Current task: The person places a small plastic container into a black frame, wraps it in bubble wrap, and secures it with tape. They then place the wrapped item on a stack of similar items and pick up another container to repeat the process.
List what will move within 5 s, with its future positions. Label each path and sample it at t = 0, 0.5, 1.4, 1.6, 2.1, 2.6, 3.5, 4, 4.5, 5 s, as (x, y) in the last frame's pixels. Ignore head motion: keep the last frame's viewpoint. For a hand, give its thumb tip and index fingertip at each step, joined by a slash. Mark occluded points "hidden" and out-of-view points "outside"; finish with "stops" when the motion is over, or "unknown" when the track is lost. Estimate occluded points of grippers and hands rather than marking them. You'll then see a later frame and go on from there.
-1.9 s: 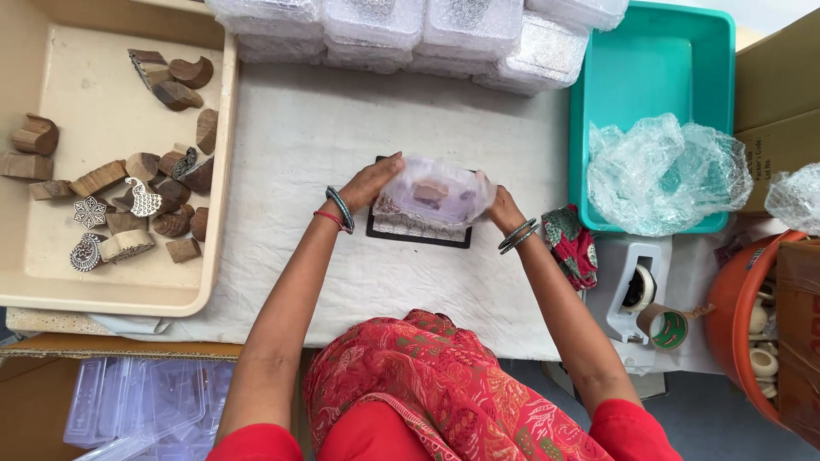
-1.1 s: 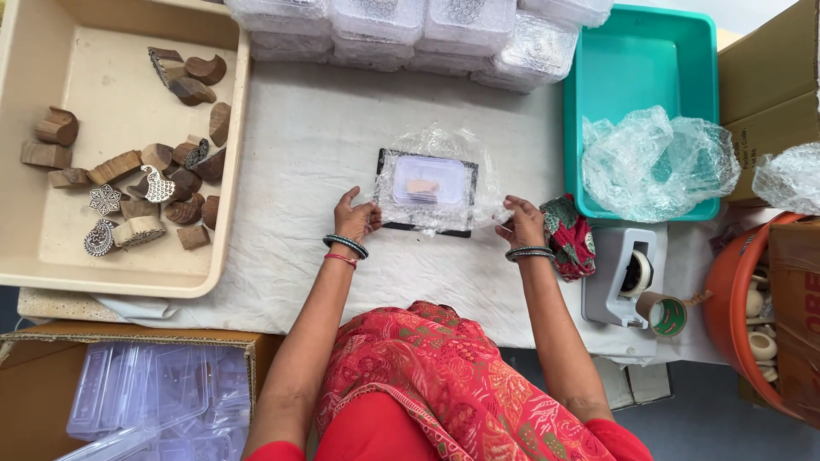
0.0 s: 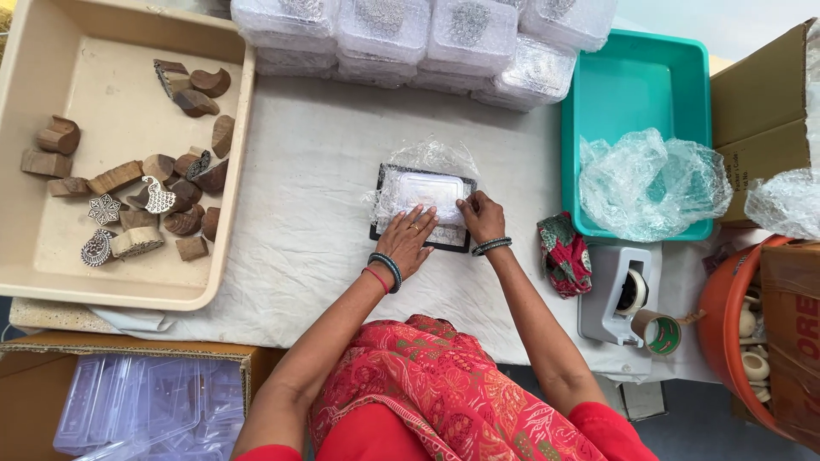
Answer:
clear bubble wrap sheet: (425, 190) (423, 190) (413, 202) (412, 202) (426, 203) stops
left hand: (430, 249)/(436, 217) (433, 244)/(438, 215) (428, 246)/(441, 213) (432, 247)/(441, 211) (418, 238)/(422, 210) (412, 212)/(416, 200) (409, 215)/(432, 201) (405, 224)/(414, 213) (378, 189)/(396, 162) (360, 207)/(364, 197)
right hand: (459, 202)/(469, 205) (441, 167)/(463, 132) (443, 197)/(439, 193) (444, 197)/(440, 193) (439, 217)/(431, 204) (438, 217)/(431, 205) (459, 240)/(450, 233) (417, 228)/(417, 198) stops

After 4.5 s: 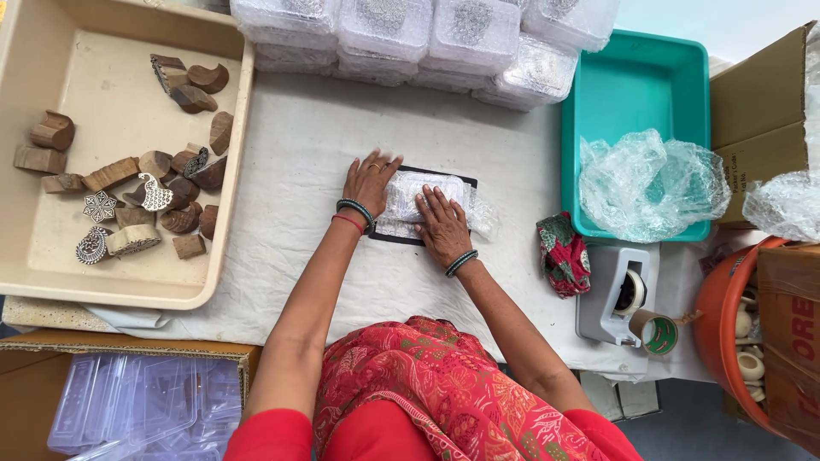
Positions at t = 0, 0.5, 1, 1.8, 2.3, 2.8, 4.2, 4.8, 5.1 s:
left hand: (378, 185)/(396, 158) (359, 203)/(364, 192) (399, 209)/(408, 192) (401, 216)/(421, 202) (418, 238)/(435, 204) (418, 235)/(433, 205) (425, 234)/(441, 200) (420, 236)/(436, 209) (423, 233)/(438, 207)
right hand: (416, 226)/(417, 194) (415, 228)/(416, 195) (418, 230)/(416, 196) (466, 223)/(467, 215) (448, 236)/(442, 217) (464, 240)/(456, 225) (445, 229)/(446, 199) (454, 225)/(438, 193) (463, 232)/(455, 200)

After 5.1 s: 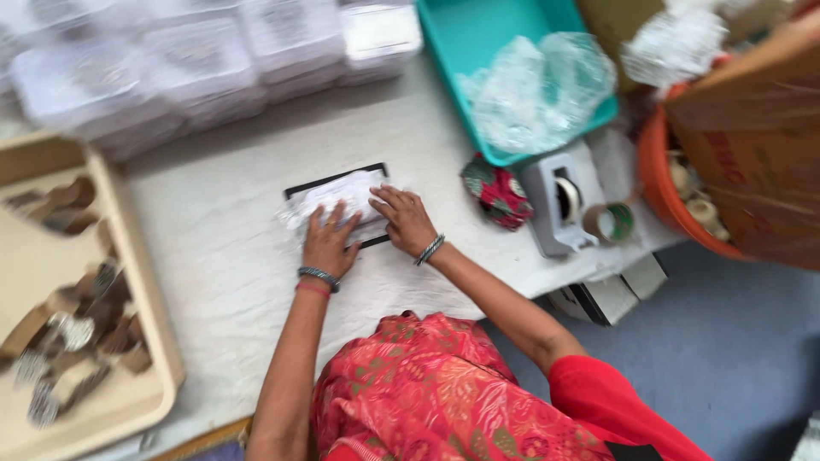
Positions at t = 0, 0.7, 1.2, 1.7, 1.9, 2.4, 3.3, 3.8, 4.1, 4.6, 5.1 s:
small clear plastic container: (341, 202) (351, 202) (348, 202) (348, 201) (348, 201) (352, 203) (359, 203) (358, 202) (357, 200) (357, 202) (347, 207)
strip of clear tape: hidden hidden (572, 230) (587, 242) (584, 242) (608, 252) (370, 200) hidden hidden hidden hidden
left hand: (358, 244)/(360, 213) (362, 243)/(363, 213) (359, 244)/(363, 212) (359, 243)/(364, 211) (358, 242)/(363, 212) (365, 239)/(369, 210) (364, 241)/(380, 211) (360, 235)/(378, 208) (369, 242)/(374, 211) (367, 239)/(363, 218) (325, 238)/(310, 236)
right hand: (394, 225)/(370, 200) (590, 229)/(587, 225) (582, 229)/(581, 228) (589, 249)/(591, 253) (585, 250)/(587, 254) (611, 257)/(615, 254) (367, 193)/(377, 195) (365, 199)/(390, 192) (368, 204)/(397, 199) (394, 213)/(393, 203) (345, 233)/(330, 200)

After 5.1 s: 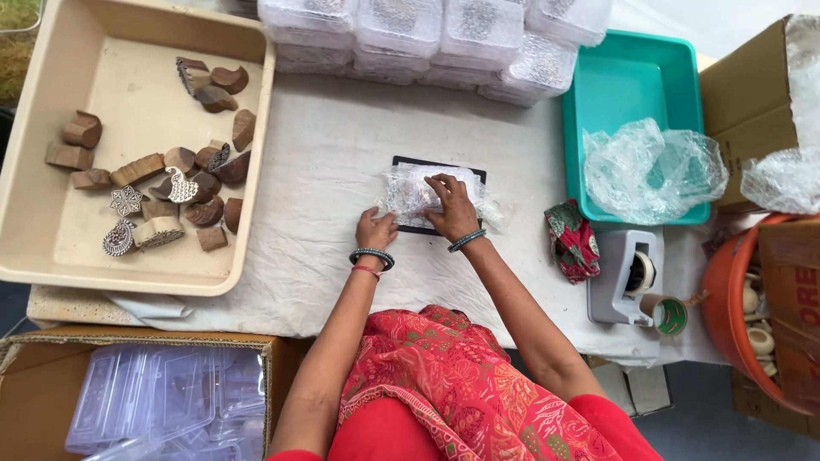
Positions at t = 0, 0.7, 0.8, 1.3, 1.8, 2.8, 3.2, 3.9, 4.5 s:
left hand: (392, 212)/(377, 205) (379, 182)/(382, 189) (393, 183)/(383, 181) (398, 191)/(393, 191) (403, 187)/(398, 182) (376, 201)/(368, 198) (403, 179)/(389, 176) (414, 181)/(412, 186) (404, 163)/(415, 183)
right hand: (422, 213)/(426, 178) (409, 200)/(413, 184) (411, 200)/(413, 183) (413, 197)/(414, 185) (414, 204)/(414, 177) (425, 192)/(420, 176) (415, 201)/(408, 185) (422, 205)/(415, 170) (417, 193)/(421, 183)

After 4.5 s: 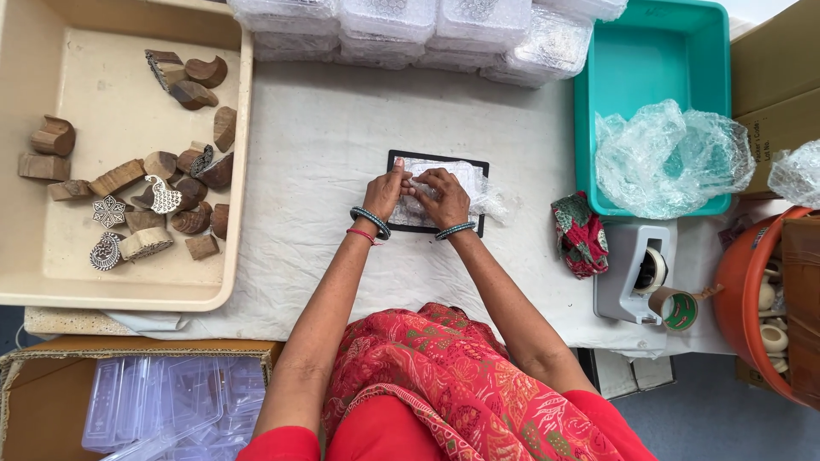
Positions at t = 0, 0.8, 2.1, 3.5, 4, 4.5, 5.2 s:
strip of clear tape: hidden hidden hidden hidden (631, 308) (642, 324) (541, 266)
left hand: (399, 160)/(411, 178) (415, 198)/(417, 179) (418, 203)/(415, 187) (407, 207)/(406, 192) (415, 205)/(412, 186) stops
right hand: (413, 192)/(417, 181) (421, 185)/(426, 179) (436, 196)/(435, 177) (485, 276)/(484, 261) (637, 312)/(635, 309) (655, 325)/(651, 327) (655, 347)/(657, 339)

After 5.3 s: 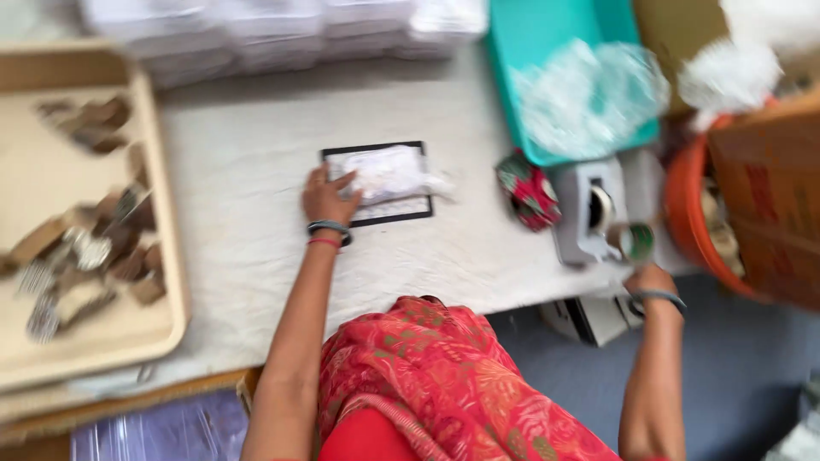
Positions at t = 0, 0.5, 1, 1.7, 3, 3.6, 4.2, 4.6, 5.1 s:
strip of clear tape: (474, 212) (381, 186) (359, 178) hidden hidden hidden hidden hidden hidden
left hand: (360, 190)/(353, 171) (364, 191)/(356, 170) (363, 193)/(357, 172) (364, 192)/(358, 171) (415, 194)/(413, 155) (411, 165)/(403, 166) (407, 189)/(412, 166) (408, 194)/(415, 173) (412, 203)/(412, 167)
right hand: (631, 279)/(634, 271) (382, 186)/(393, 187) (360, 179)/(373, 173) (393, 157)/(412, 138) (450, 155)/(454, 157) (432, 202)/(426, 183) (430, 188)/(421, 171) (425, 156)/(434, 135) (418, 159)/(429, 148)

